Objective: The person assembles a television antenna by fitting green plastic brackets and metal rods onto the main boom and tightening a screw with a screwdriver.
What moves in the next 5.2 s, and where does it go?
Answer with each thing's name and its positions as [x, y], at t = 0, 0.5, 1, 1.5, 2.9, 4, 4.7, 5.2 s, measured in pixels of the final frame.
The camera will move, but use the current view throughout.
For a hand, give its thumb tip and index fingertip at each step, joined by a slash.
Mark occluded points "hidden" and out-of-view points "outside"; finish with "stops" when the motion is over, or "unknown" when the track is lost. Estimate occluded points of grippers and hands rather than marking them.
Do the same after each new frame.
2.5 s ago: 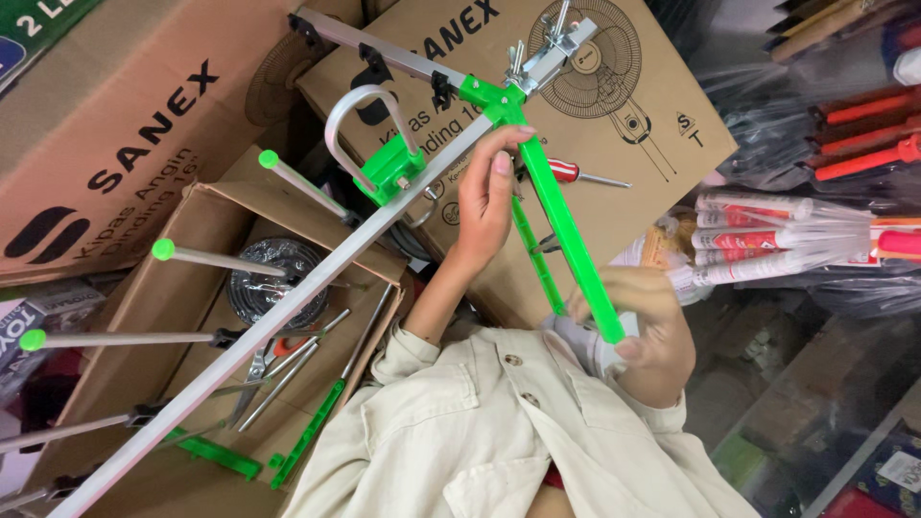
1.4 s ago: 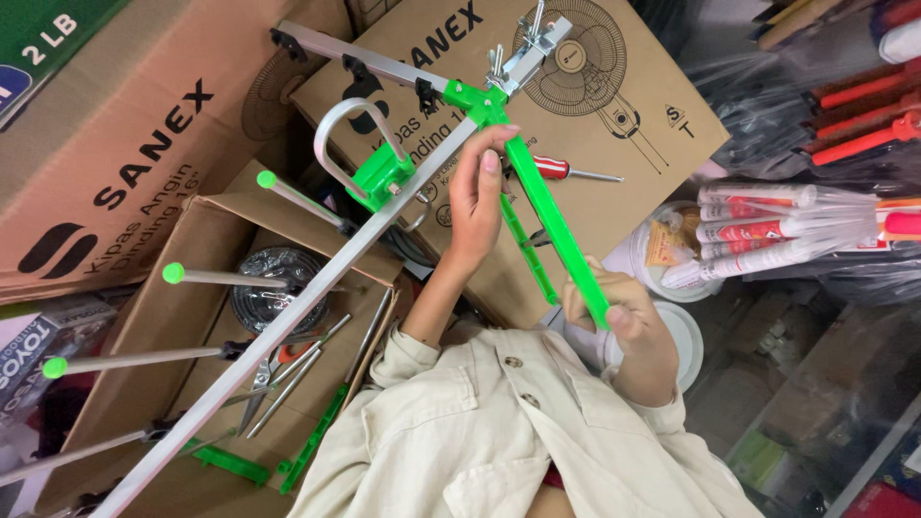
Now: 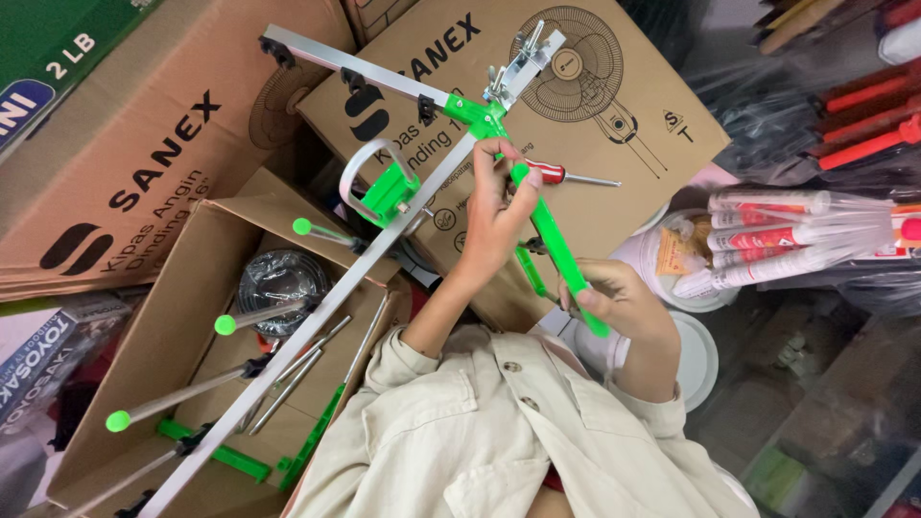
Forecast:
silver TV antenna with green plastic fittings: [377, 248] [381, 251] [405, 255] [416, 237] [392, 242] [378, 259] [376, 272] [373, 275]
left hand: [535, 174]/[514, 158] [506, 165]/[509, 153] [491, 210]/[502, 189] [416, 281]/[428, 252] [286, 351]/[323, 329] [284, 366]/[317, 370] [284, 359]/[328, 361] [291, 356]/[335, 379]
right hand: [583, 296]/[569, 304] [587, 288]/[571, 274] [572, 115]/[555, 115] [563, 60]/[536, 67] [546, 78]/[532, 77] [544, 73]/[531, 73] [565, 75]/[541, 68] [562, 69]/[529, 66]

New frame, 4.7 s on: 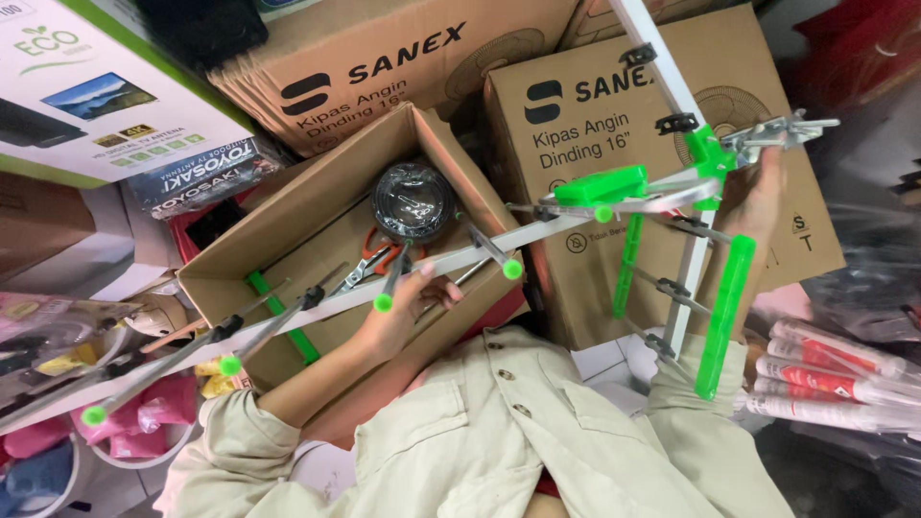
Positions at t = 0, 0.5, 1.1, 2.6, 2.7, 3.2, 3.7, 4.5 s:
silver TV antenna with green plastic fittings: [524, 235] [524, 236] [511, 233] [529, 233] [532, 233] [547, 230] [550, 218] [542, 240]
left hand: [424, 268]/[450, 290] [444, 267]/[466, 306] [429, 262]/[447, 298] [431, 265]/[410, 306] [432, 269]/[406, 311] [436, 271]/[403, 316] [435, 273]/[410, 313] [440, 281]/[456, 257]
right hand: [773, 148]/[746, 134] [776, 141]/[737, 127] [657, 371]/[643, 321] [559, 230]/[538, 219] [567, 219]/[538, 213] [607, 194]/[578, 176] [686, 137]/[634, 108] [718, 180]/[690, 179]

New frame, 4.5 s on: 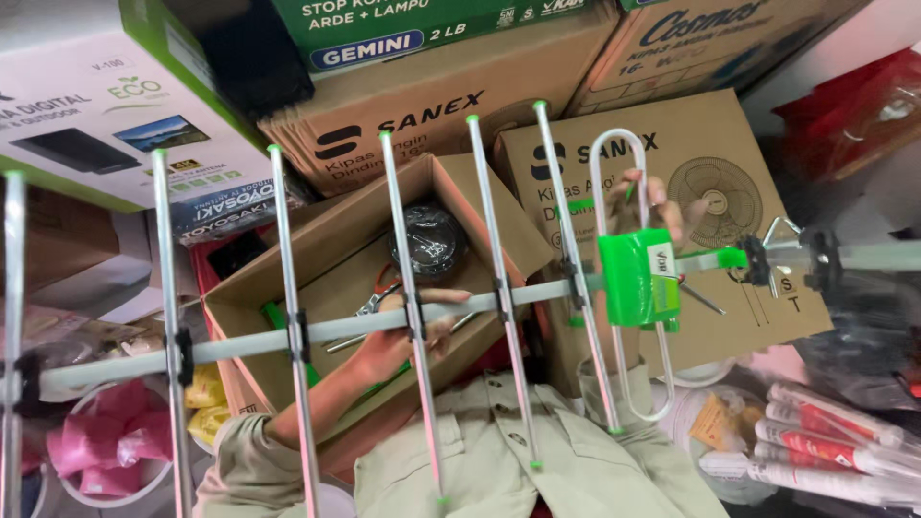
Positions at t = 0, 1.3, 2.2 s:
silver TV antenna with green plastic fittings: [540, 292] [514, 295] [514, 292]
left hand: [444, 324]/[460, 304] [428, 323]/[423, 320] [415, 324]/[413, 320]
right hand: [697, 248]/[671, 246] [609, 277]/[569, 272] [654, 392]/[626, 372]

